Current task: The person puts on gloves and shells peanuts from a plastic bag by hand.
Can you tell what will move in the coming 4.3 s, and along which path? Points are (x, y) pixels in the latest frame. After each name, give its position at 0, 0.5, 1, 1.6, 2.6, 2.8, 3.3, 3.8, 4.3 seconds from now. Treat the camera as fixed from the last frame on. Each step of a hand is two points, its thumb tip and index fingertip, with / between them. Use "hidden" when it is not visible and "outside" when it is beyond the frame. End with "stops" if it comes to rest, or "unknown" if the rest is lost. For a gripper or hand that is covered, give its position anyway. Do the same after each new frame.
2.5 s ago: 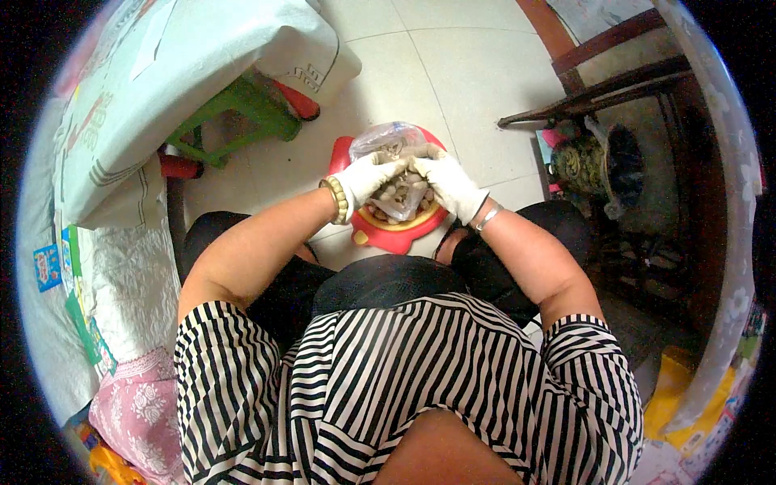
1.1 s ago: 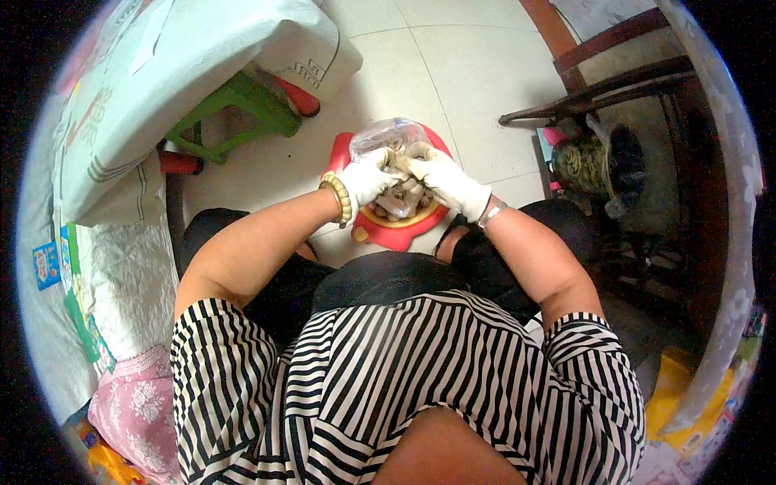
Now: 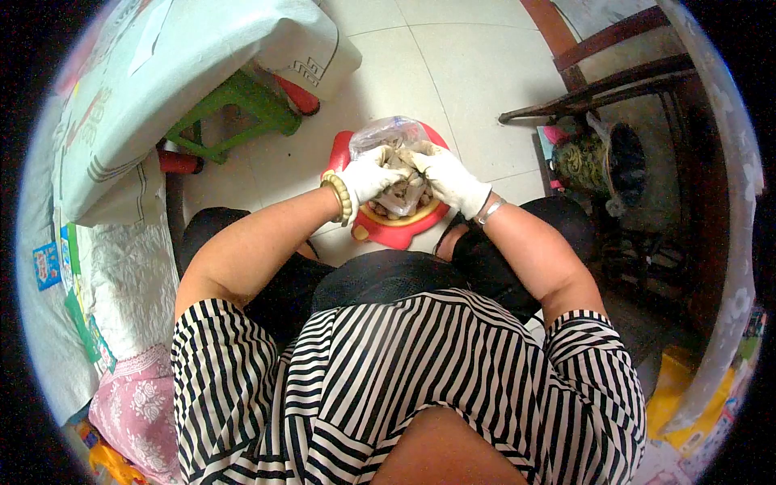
left hand: (405, 176)/(406, 159) (396, 176)/(402, 158) (400, 172)/(396, 152) (407, 162)/(402, 152) (392, 145)/(404, 148) (407, 157)/(408, 157) (408, 158)/(415, 155) (403, 154)/(410, 154) (399, 145)/(407, 150)

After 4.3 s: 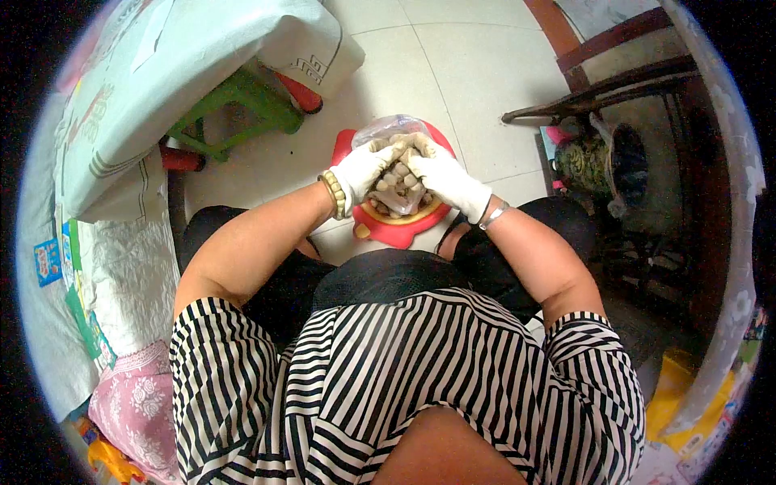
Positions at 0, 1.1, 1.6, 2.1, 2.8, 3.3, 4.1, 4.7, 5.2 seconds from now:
left hand: (402, 143)/(410, 148) (400, 140)/(414, 149) (394, 130)/(412, 143) (397, 139)/(401, 156) (405, 141)/(414, 154) (404, 137)/(408, 148) (394, 131)/(410, 140) (394, 141)/(405, 138) (399, 141)/(405, 137)
right hand: (408, 156)/(396, 147) (403, 156)/(393, 146) (416, 144)/(401, 132) (404, 158)/(393, 148) (408, 163)/(396, 151) (405, 162)/(396, 150) (411, 149)/(401, 142) (406, 148)/(397, 135) (422, 135)/(411, 127)

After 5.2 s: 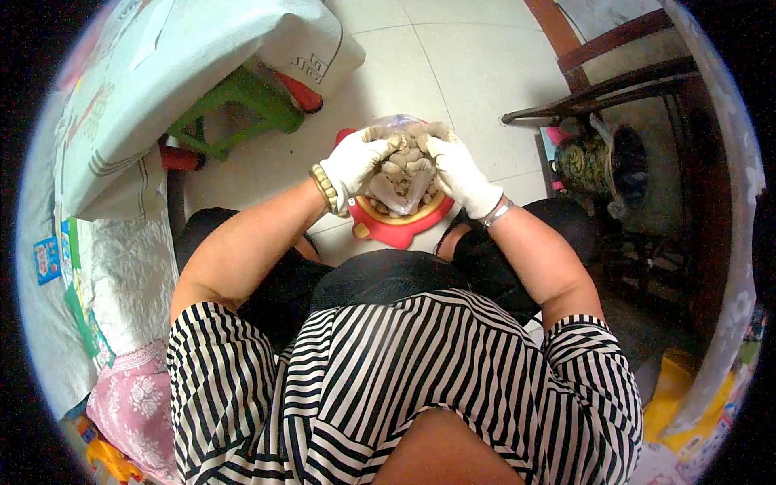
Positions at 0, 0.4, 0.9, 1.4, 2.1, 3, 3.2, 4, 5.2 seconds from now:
handful of peanuts: (404, 144) (405, 146) (408, 149) (411, 150) (415, 147) (411, 150) (414, 155) (413, 158) (390, 147)
left hand: (399, 140)/(405, 137) (407, 148)/(404, 137) (415, 155)/(406, 128) (415, 159)/(412, 127) (413, 147)/(420, 125) (400, 149)/(409, 139) (403, 158)/(416, 144) (408, 160)/(420, 150) (372, 124)/(399, 136)
right hand: (423, 135)/(412, 127) (410, 136)/(399, 138) (411, 134)/(394, 132) (411, 140)/(400, 133) (427, 130)/(412, 126) (425, 128)/(403, 133) (432, 124)/(400, 139) (428, 126)/(395, 141) (417, 139)/(408, 138)

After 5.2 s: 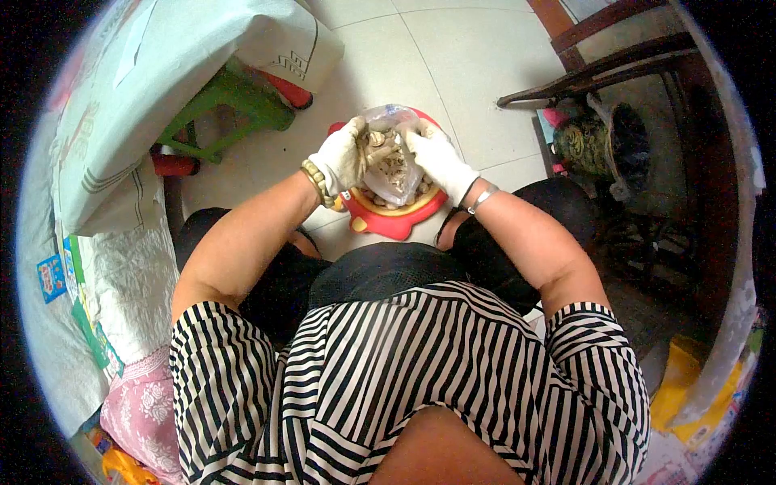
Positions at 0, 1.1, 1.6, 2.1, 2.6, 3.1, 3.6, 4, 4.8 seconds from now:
handful of peanuts: (378, 138) hidden hidden (399, 146) (390, 150) (392, 146) stops
left hand: (358, 116)/(386, 126) (374, 177)/(383, 155) (354, 185)/(357, 171) (395, 145)/(401, 139) (392, 143)/(401, 146) (394, 135)/(403, 132) (383, 130)/(395, 132) stops
right hand: (404, 129)/(396, 128) (400, 172)/(404, 150) (419, 175)/(424, 158) (397, 152)/(397, 135) (392, 159)/(387, 155) (398, 147)/(387, 146) (399, 139)/(390, 132) (394, 147)/(386, 140) (392, 147)/(383, 132)

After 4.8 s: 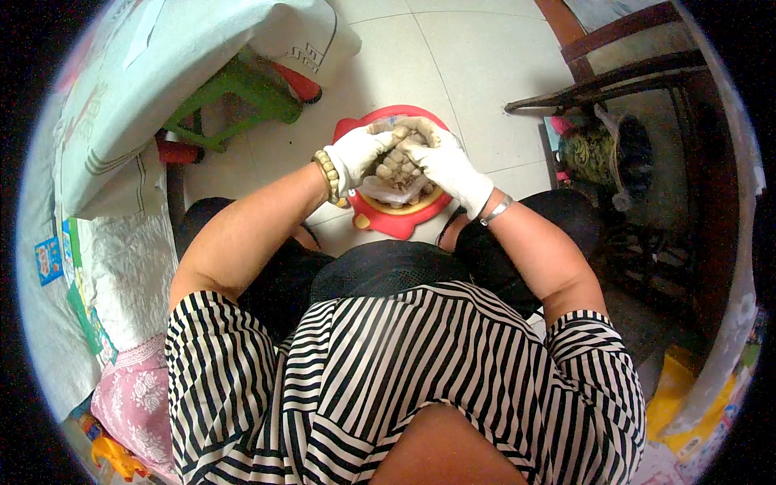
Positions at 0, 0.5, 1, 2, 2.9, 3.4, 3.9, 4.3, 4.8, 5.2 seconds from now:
left hand: (400, 131)/(409, 132) (403, 134)/(410, 131) (405, 132)/(410, 128) (386, 131)/(393, 130) (401, 165)/(405, 157) (385, 156)/(382, 148) (361, 151)/(362, 126) (347, 133)/(354, 114) (367, 155)/(374, 135) (383, 170)/(384, 152)
right hand: (404, 144)/(395, 129) (405, 148)/(401, 139) (405, 145)/(401, 135) (408, 148)/(407, 134) (412, 141)/(408, 133) (421, 138)/(418, 132) (416, 150)/(418, 124) (420, 135)/(415, 116) (445, 134)/(444, 129) (451, 178)/(452, 173)

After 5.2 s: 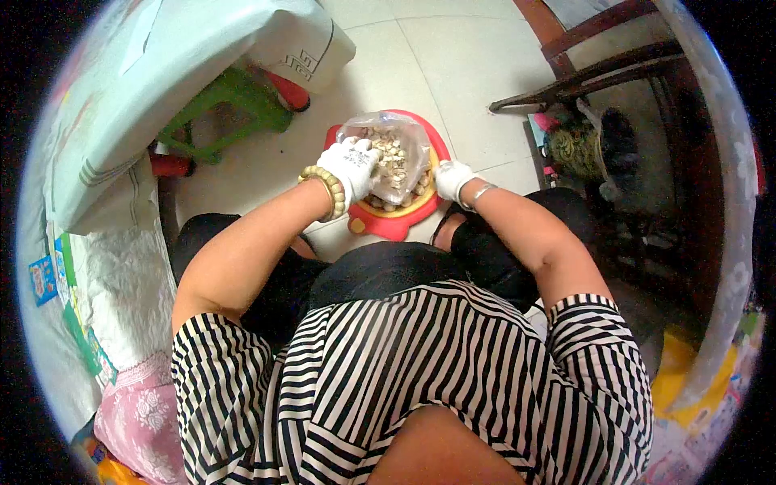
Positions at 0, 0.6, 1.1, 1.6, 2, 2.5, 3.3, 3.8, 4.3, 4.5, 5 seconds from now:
handful of peanuts: hidden hidden hidden (422, 166) (395, 158) (391, 162) (395, 170) (394, 160) stops
left hand: (376, 174)/(375, 156) (374, 177)/(371, 165) (375, 187)/(374, 173) (362, 192)/(358, 180) (391, 173)/(395, 146) (394, 174)/(402, 149) (400, 189)/(411, 162) (397, 171)/(404, 153) (389, 162)/(394, 149) (389, 165)/(393, 150) (390, 172)/(393, 153)
right hand: (441, 179)/(441, 174) (415, 167)/(418, 166) (418, 168)/(420, 167) (424, 167)/(414, 168) (407, 149)/(392, 149) (398, 156)/(385, 154) (395, 174)/(376, 163) (400, 163)/(381, 151) (401, 155)/(388, 150) (398, 150)/(387, 150) (393, 161)/(388, 158)

